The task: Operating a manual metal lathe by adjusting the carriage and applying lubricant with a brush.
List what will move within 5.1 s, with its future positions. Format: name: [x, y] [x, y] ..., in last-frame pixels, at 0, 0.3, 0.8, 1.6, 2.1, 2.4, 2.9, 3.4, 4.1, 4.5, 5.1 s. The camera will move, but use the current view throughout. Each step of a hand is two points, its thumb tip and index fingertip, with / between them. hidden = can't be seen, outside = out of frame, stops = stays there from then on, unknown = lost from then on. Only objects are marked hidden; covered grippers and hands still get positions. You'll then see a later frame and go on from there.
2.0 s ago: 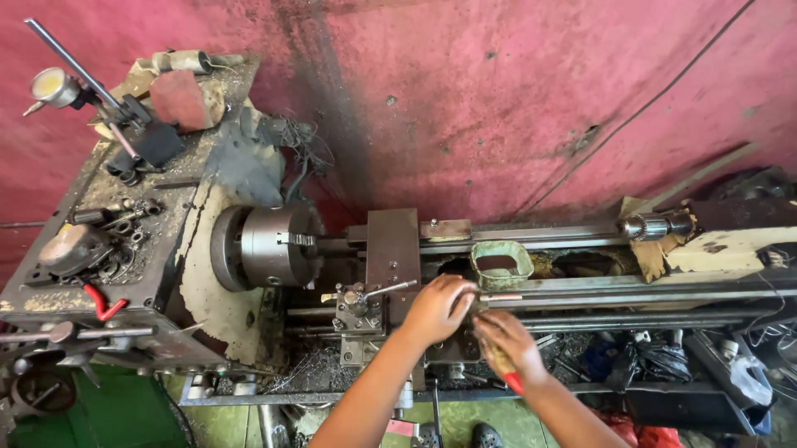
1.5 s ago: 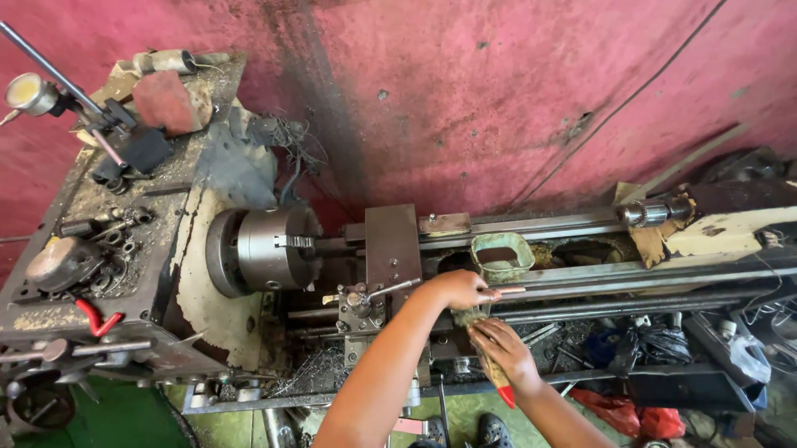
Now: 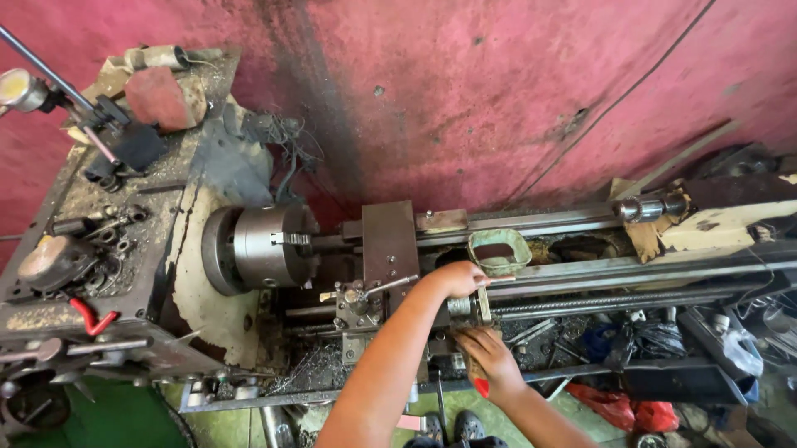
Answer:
paintbrush with red-tipped wooden handle: [476, 366] [477, 357] [485, 363] [492, 271] [526, 286] [497, 291] [546, 299] [543, 297] [545, 292] [546, 285] [552, 280]
left hand: [488, 279]/[489, 285] [491, 285]/[488, 285] [485, 279]/[490, 279] [478, 268]/[481, 276] [479, 277]/[483, 280] [481, 274]/[485, 277] [496, 314]/[482, 277] [503, 307]/[482, 298] [502, 287]/[480, 277] [494, 285]/[479, 284] [492, 281]/[477, 285]
right hand: [463, 361]/[455, 335] [466, 351]/[457, 325] [469, 350]/[463, 329] [485, 286]/[490, 281] [505, 300]/[508, 294] [486, 308]/[491, 308] [526, 311]/[523, 307] [519, 309]/[517, 307] [520, 303]/[519, 296] [517, 298]/[515, 299] [523, 287]/[522, 286]

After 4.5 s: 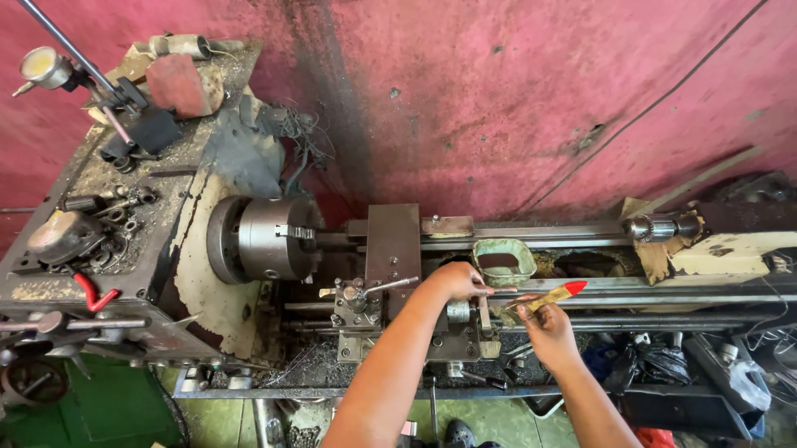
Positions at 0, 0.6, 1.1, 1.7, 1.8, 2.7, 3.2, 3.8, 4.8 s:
paintbrush with red-tipped wooden handle: [549, 299] [556, 294] [553, 293] [553, 289] [554, 287] [464, 354] [492, 375] stops
left hand: [496, 294]/[482, 293] [495, 290]/[479, 293] [487, 322]/[482, 296] [502, 290]/[479, 279] [494, 303]/[480, 287] [484, 277]/[484, 281] [492, 345]/[489, 286] [490, 339]/[473, 304] [496, 307]/[475, 304]
right hand: [519, 310]/[517, 310] [526, 299]/[525, 298] [525, 297]/[523, 294] [524, 294]/[530, 308] [523, 294]/[543, 313] [465, 346]/[454, 333] [482, 378]/[474, 358] [487, 371]/[475, 356] [481, 375]/[475, 356]

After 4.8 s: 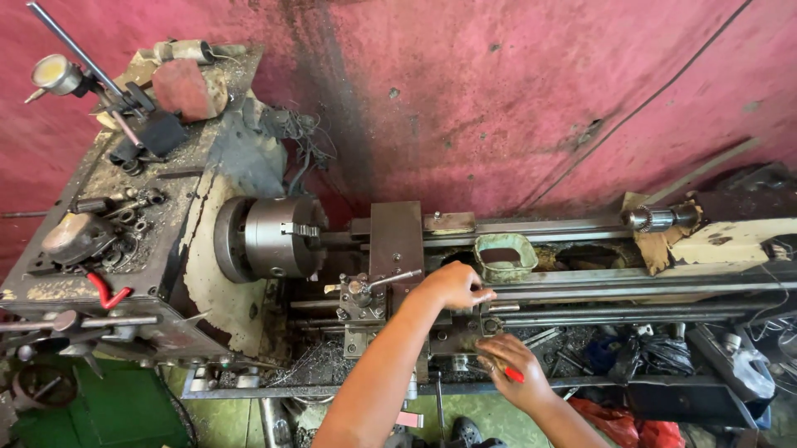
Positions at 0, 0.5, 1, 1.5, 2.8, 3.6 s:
paintbrush with red-tipped wooden handle: [501, 361] [464, 340] [485, 349] [481, 344] [502, 319] [497, 327]
right hand: [484, 364]/[478, 345] [465, 334]/[456, 319] [476, 344]/[472, 327] [477, 340]/[467, 325] [476, 316]/[483, 305] [474, 324]/[476, 310]

